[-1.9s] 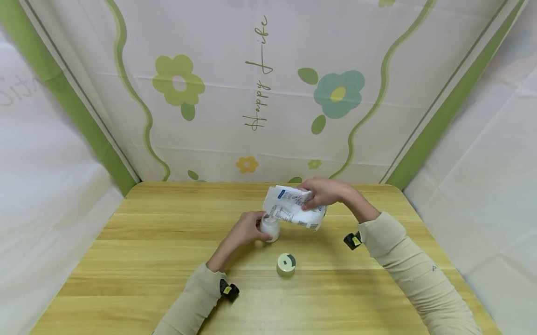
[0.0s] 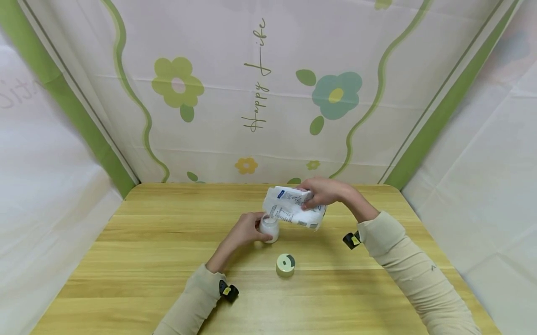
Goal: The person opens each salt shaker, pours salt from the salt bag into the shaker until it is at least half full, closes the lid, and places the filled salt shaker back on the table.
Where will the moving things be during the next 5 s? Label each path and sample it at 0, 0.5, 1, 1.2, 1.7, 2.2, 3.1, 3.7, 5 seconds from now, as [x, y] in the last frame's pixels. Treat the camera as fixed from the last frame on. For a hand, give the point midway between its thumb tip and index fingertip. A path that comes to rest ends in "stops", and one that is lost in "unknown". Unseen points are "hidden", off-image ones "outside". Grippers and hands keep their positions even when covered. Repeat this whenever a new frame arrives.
right hand: [300, 207] [299, 207] [300, 207] [300, 207] [299, 207] [300, 207] [299, 207] [299, 207] [309, 212]

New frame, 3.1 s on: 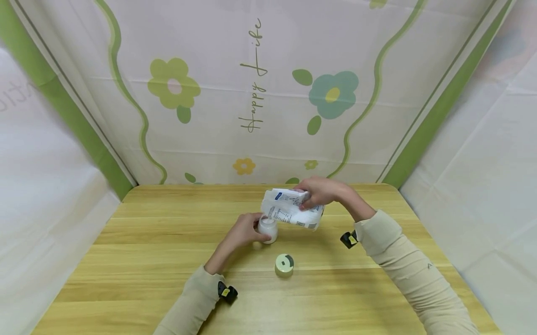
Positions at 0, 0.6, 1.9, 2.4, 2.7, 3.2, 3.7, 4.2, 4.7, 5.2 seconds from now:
white salt bag: [292, 208] [291, 208] [295, 215] [306, 213] [313, 211] [314, 216] [325, 221] [327, 226] [324, 219] [324, 219]
right hand: [297, 207] [296, 207] [307, 212] [313, 214] [321, 214] [324, 217] [330, 219] [330, 229] [331, 226] [331, 231]

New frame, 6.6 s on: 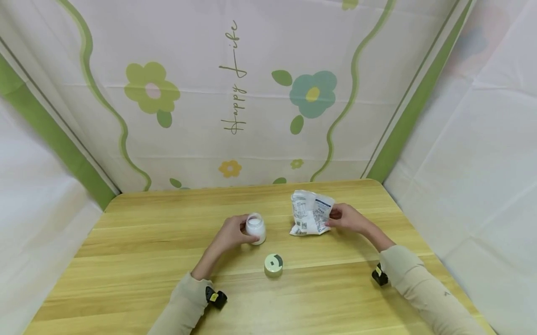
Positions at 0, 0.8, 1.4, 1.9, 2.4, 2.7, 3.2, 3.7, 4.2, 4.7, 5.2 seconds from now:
pale green shaker lid: [274, 264] [274, 264] [274, 264] [274, 264] [274, 264] [274, 264] [274, 264] [276, 253] [278, 227] [273, 214] [268, 213]
right hand: [325, 222] [332, 200] [334, 193] [313, 214] [281, 258] [275, 264] [269, 268] [273, 256] [275, 230] [270, 217] [264, 215]

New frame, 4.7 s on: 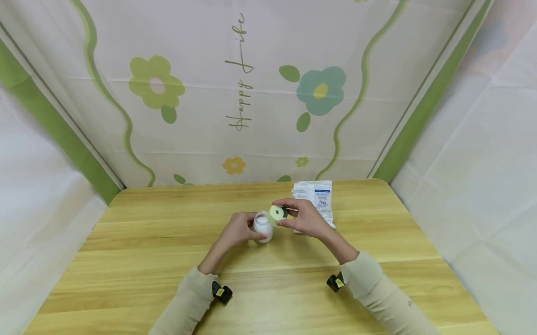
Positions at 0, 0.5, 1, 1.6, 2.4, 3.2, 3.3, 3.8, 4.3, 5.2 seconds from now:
pale green shaker lid: [278, 213] [272, 211] [266, 211] [263, 212] stops
right hand: [274, 216] [269, 214] [263, 213] [259, 214] stops

